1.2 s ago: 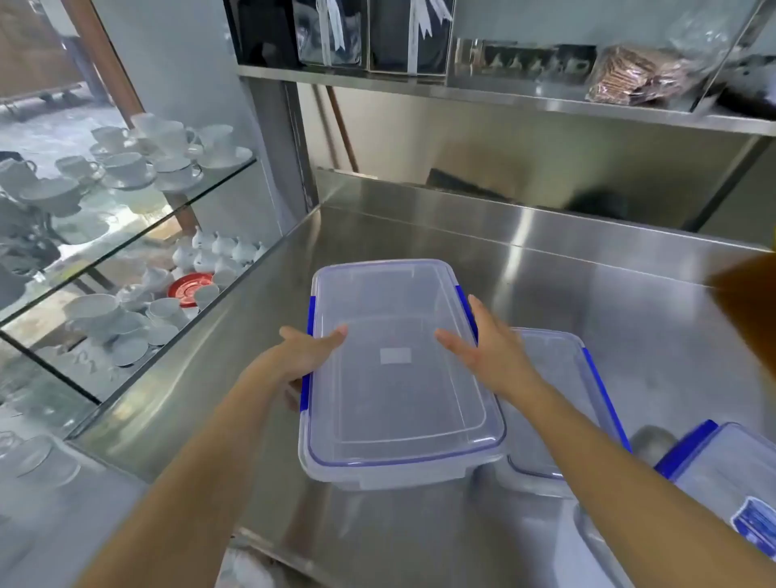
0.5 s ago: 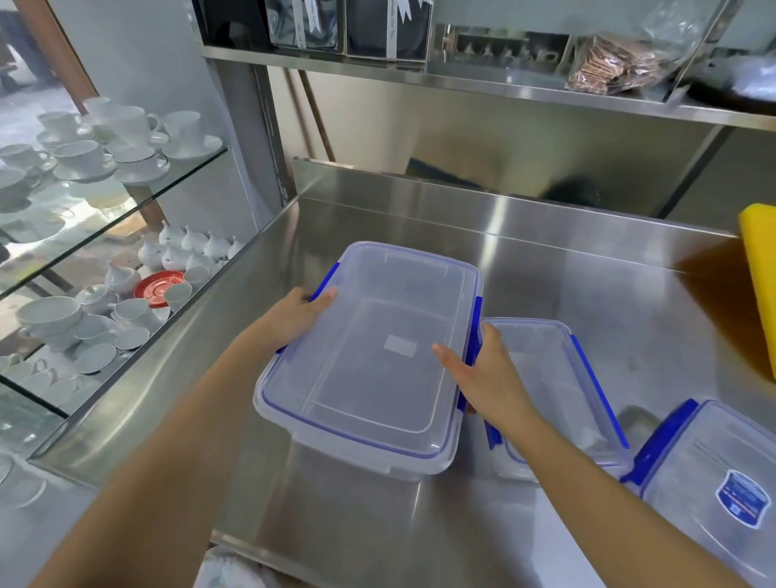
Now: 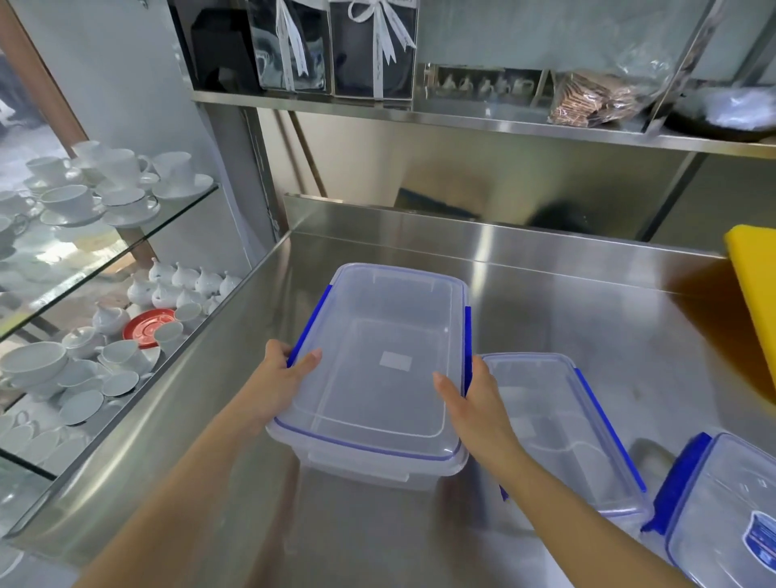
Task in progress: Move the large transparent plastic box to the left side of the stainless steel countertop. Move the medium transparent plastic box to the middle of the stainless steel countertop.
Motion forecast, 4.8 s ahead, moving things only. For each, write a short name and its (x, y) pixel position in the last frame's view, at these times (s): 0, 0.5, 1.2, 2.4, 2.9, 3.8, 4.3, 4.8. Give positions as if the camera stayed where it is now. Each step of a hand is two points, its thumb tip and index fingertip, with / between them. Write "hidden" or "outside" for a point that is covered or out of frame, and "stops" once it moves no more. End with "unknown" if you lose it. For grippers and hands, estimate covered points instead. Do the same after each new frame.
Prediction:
large clear plastic box with blue clips: (382, 367) (384, 290) (391, 271) (379, 267) stops
narrow clear plastic box with blue clips: (560, 436) (560, 436) (560, 436) (527, 433) (535, 403) (521, 282) stops
left hand: (319, 347)/(302, 357) (338, 268)/(322, 280) (352, 240)/(328, 237) (504, 403)/(505, 394) (506, 383)/(491, 364) (501, 263)/(493, 254) (555, 291)/(529, 263) (718, 480)/(641, 414)
right hand: (434, 372)/(450, 353) (426, 283)/(441, 276) (440, 258)/(459, 256) (561, 413)/(585, 410) (558, 386)/(580, 372) (534, 268)/(548, 273) (590, 280)/(614, 276) (714, 417)/(732, 410)

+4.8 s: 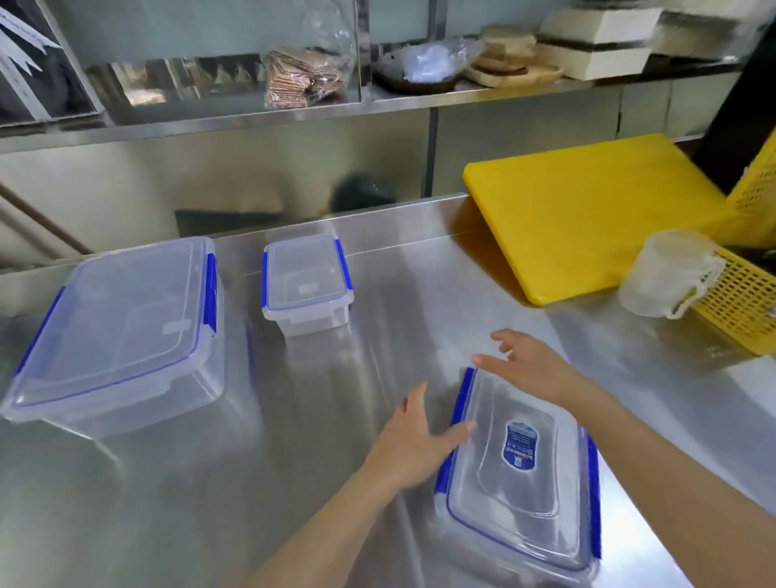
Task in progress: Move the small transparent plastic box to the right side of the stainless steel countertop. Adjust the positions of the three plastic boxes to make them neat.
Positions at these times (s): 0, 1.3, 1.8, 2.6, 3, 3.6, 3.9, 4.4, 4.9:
narrow clear plastic box with blue clips: (307, 281) (307, 281) (307, 281) (307, 281) (287, 274) (314, 276) stops
clear plastic box with blue label: (519, 467) (444, 303) (404, 260) (416, 241) (445, 242) stops
left hand: (475, 418)/(423, 375) (424, 302)/(407, 302) (382, 262)/(375, 254) (401, 234)/(383, 229) (252, 270)/(224, 268) (295, 277)/(279, 274) (215, 244)/(199, 241) (109, 314)/(71, 313) (89, 316)/(57, 314)
right hand: (469, 355)/(488, 335) (470, 287)/(481, 275) (423, 243)/(430, 235) (440, 228)/(446, 226) (315, 293)/(320, 249) (331, 306)/(339, 260) (286, 272)/(296, 252) (154, 339)/(202, 308) (139, 334)/(181, 315)

